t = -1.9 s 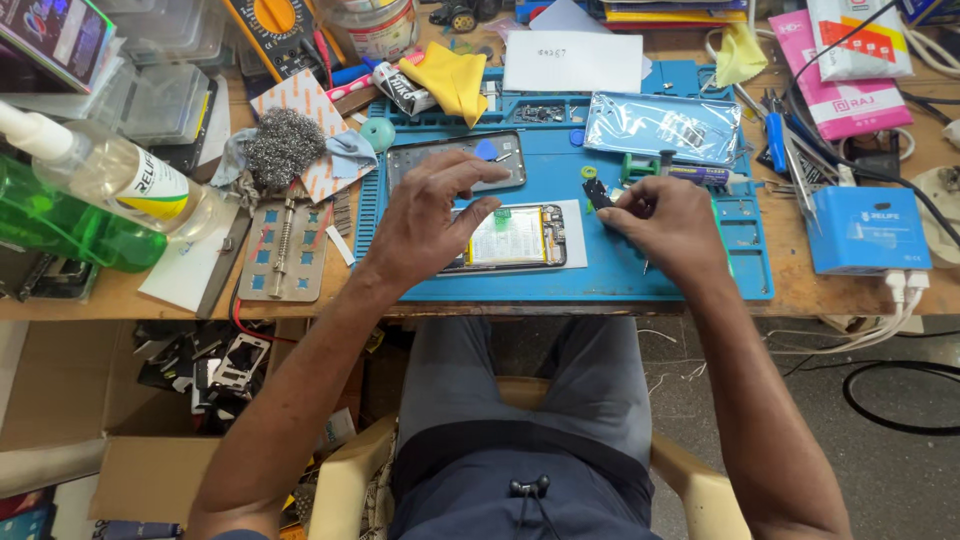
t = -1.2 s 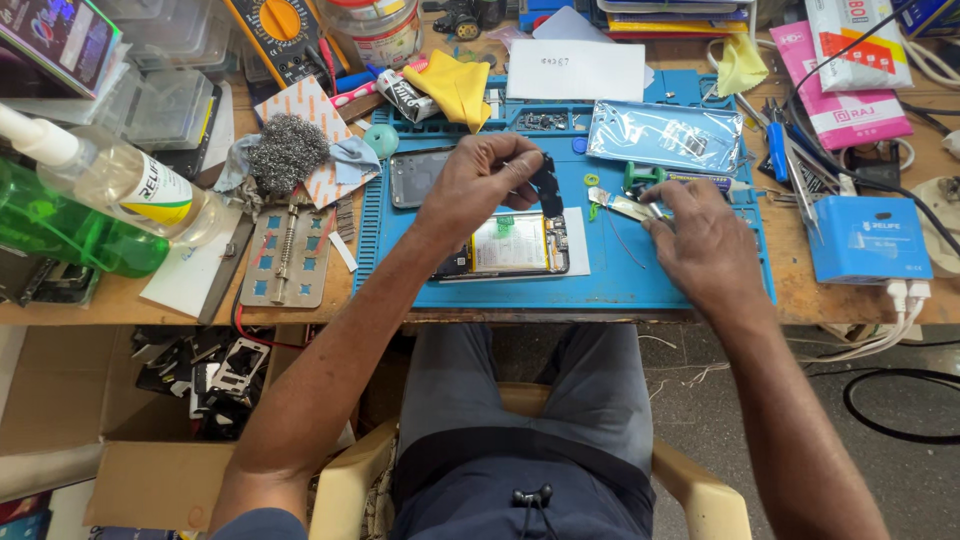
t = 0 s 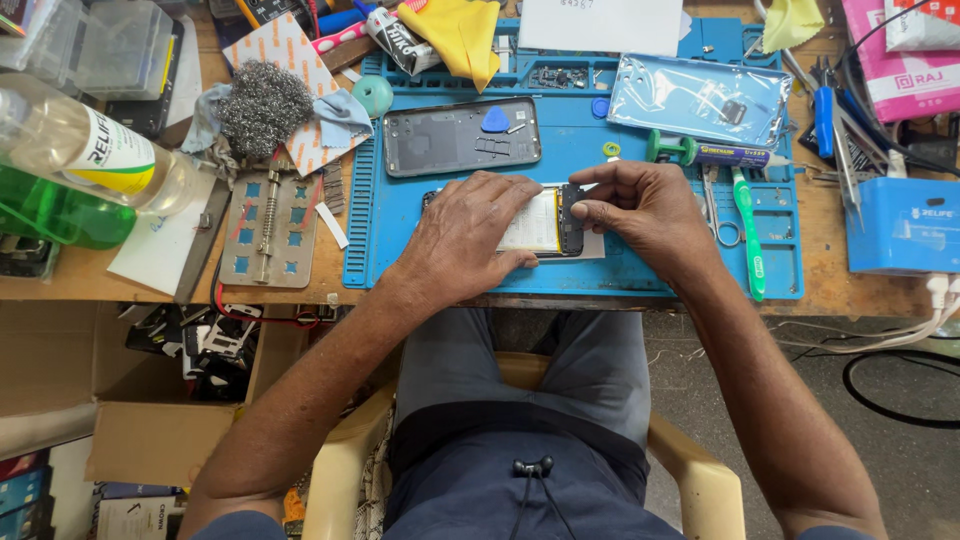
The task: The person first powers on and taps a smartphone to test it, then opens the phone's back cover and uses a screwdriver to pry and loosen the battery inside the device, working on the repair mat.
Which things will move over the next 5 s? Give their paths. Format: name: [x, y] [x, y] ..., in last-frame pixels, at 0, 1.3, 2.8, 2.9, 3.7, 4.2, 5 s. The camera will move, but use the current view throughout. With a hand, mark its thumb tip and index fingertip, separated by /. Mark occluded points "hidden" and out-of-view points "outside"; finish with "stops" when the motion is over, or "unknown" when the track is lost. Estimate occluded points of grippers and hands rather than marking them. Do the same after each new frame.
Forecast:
opened smartphone with exposed battery: [504, 220] [504, 221] [479, 232] [478, 232] [484, 230] stops
precision screwdriver: hidden [672, 204] [527, 56] [526, 56] [654, 187] [645, 181] [646, 183]
left hand: [530, 265]/[533, 187] [544, 268]/[566, 205] [538, 269]/[546, 212] stops
right hand: [577, 210]/[572, 182] [660, 226]/[667, 184] [510, 80]/outside [511, 80]/outside [636, 186]/[727, 129] [622, 194]/[700, 133] [622, 197]/[699, 136]

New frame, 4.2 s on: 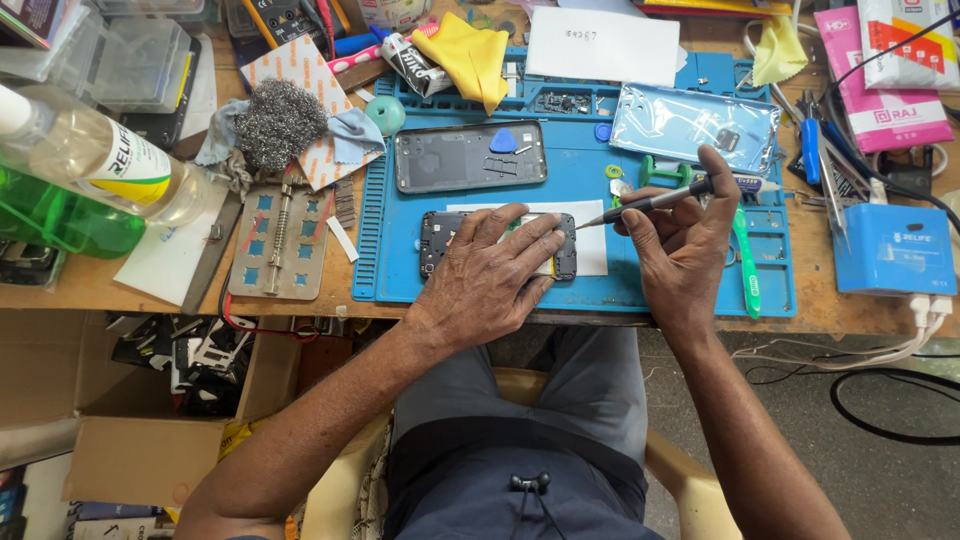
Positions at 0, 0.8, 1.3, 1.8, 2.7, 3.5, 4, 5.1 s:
precision screwdriver: [650, 202] [650, 204] [596, 207] [601, 193] [603, 193] [514, 89] [648, 175] [627, 182]
left hand: [547, 284]/[558, 236] [547, 284]/[559, 235] [547, 286]/[560, 236] [550, 286]/[559, 236] [565, 275]/[561, 220] [557, 274]/[545, 223] [561, 274]/[549, 212] [566, 275]/[544, 209]
right hand: [627, 214]/[701, 159] [626, 216]/[700, 161] [596, 224]/[605, 163] [577, 215]/[595, 153] [594, 208]/[616, 142] [501, 99]/[523, 27] [641, 165]/[705, 114] [621, 179]/[672, 128]

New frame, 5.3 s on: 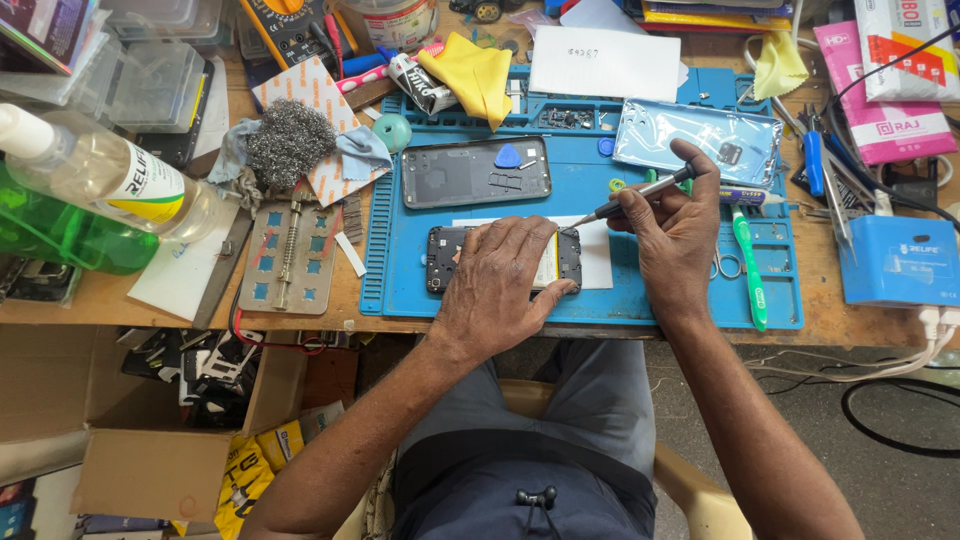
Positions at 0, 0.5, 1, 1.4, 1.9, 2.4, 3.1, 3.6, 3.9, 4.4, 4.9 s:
precision screwdriver: [631, 198] [605, 213] [583, 193] [582, 195] [587, 193] [590, 198] [559, 145] [551, 148] [596, 166] [657, 239] [654, 240]
left hand: [571, 290]/[548, 224] [570, 290]/[551, 227] [557, 297]/[550, 228] [561, 310]/[547, 229] [559, 311]/[547, 231] [563, 309]/[552, 229] [413, 240]/[405, 190] [405, 243]/[402, 195] [478, 238]/[475, 211] [548, 296]/[549, 269] [549, 297]/[549, 269]
right hand: [623, 196]/[672, 146] [593, 220]/[620, 168] [569, 210]/[580, 147] [568, 214]/[570, 149] [561, 211]/[577, 142] [564, 210]/[580, 142] [546, 156]/[574, 87] [540, 154]/[569, 86] [586, 168]/[639, 106] [655, 235]/[711, 188] [647, 236]/[699, 188]

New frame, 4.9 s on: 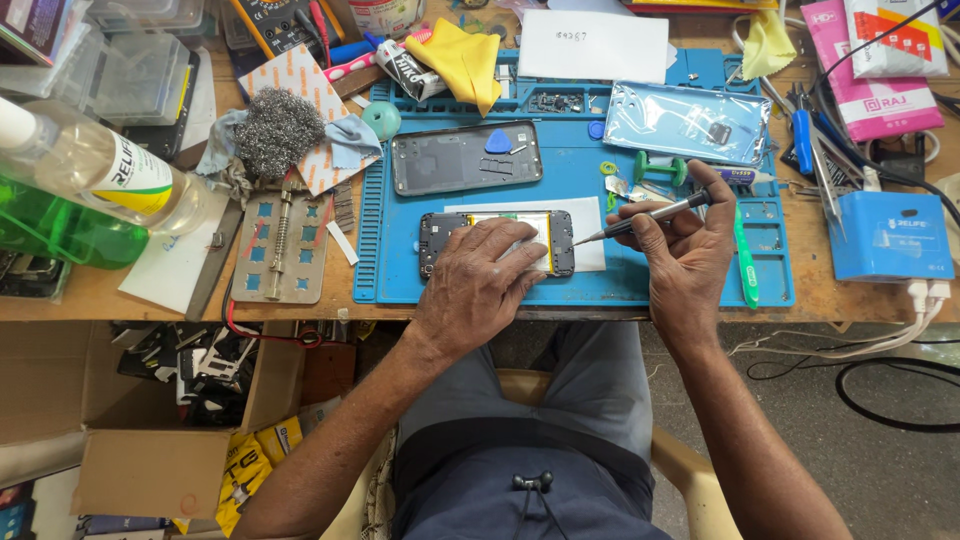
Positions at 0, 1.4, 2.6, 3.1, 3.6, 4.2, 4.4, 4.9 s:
opened smartphone with exposed battery: [497, 245] [496, 231] [495, 233] [494, 222] [485, 213] [495, 224] stops
precision screwdriver: [645, 219] [596, 211] [638, 174] [554, 129] [556, 126] [647, 189] stops
left hand: [542, 279]/[541, 251] [539, 267]/[546, 227] [498, 251]/[499, 196] [454, 233]/[445, 196] [436, 212]/[427, 183] [525, 263]/[524, 219] stops
right hand: [638, 216]/[689, 166] [574, 227]/[583, 166] [607, 189]/[658, 105] [540, 144]/[569, 63] [546, 139]/[583, 65] [632, 186]/[696, 137] [629, 191]/[691, 142] [625, 185]/[688, 138]

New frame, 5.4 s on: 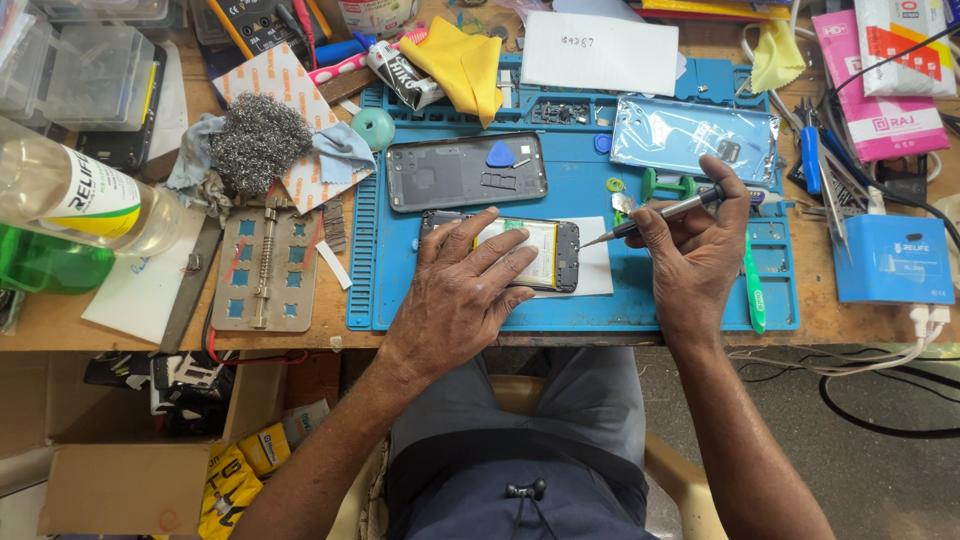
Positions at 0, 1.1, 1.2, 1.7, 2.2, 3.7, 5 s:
dark phone back cover: [466, 171] [466, 171] [466, 171] [466, 171] [466, 171] [484, 165] [420, 199]
precision screwdriver: [654, 218] [609, 224] [615, 226] [615, 223] [604, 225] [710, 224] [703, 230]
left hand: [532, 299]/[530, 252] [533, 288]/[538, 237] [528, 294]/[532, 243] [527, 297]/[536, 243] [524, 299]/[538, 244] [445, 131]/[461, 123] [458, 129]/[508, 96]
right hand: [637, 214]/[703, 163] [590, 246]/[601, 182] [584, 243]/[608, 175] [585, 237]/[610, 173] [584, 244]/[601, 172] [696, 219]/[794, 163] [693, 220]/[768, 151]

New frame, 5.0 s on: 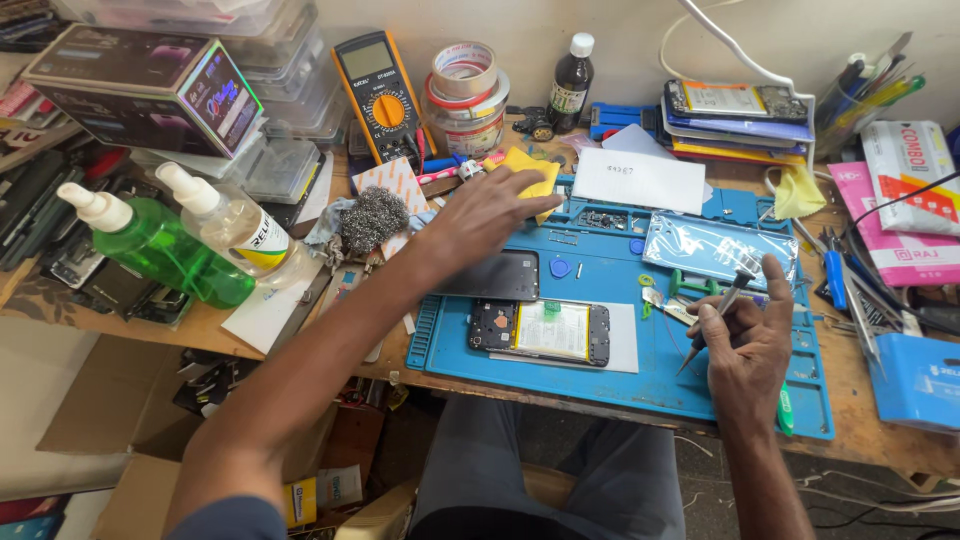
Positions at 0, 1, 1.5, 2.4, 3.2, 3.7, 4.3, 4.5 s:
precision screwdriver: [715, 320] [749, 315] [758, 251] [707, 174] [813, 349] [868, 323] [943, 232] [939, 275]
yellow cloth: [531, 172] [447, 160] [442, 169] stops
light blue back panel in plastic wrap: [720, 251] [720, 251] [719, 247] [647, 167] stops
green toothbrush: [785, 409] [785, 409] [785, 409] [785, 409] [770, 372] [849, 316] [866, 341] [866, 341]
left hand: [516, 220]/[555, 201] [491, 209]/[511, 191] [485, 327]/[491, 289] [462, 321]/[460, 284] [463, 322]/[458, 290] [461, 326]/[457, 292] [453, 329]/[448, 295] [442, 331]/[439, 296]
right hand: [706, 310]/[769, 259] [761, 292]/[785, 243] [749, 281]/[756, 276] [705, 212]/[700, 202] [768, 344]/[803, 347] [826, 318]/[853, 304] [896, 260]/[909, 250] [937, 294]/[957, 254]

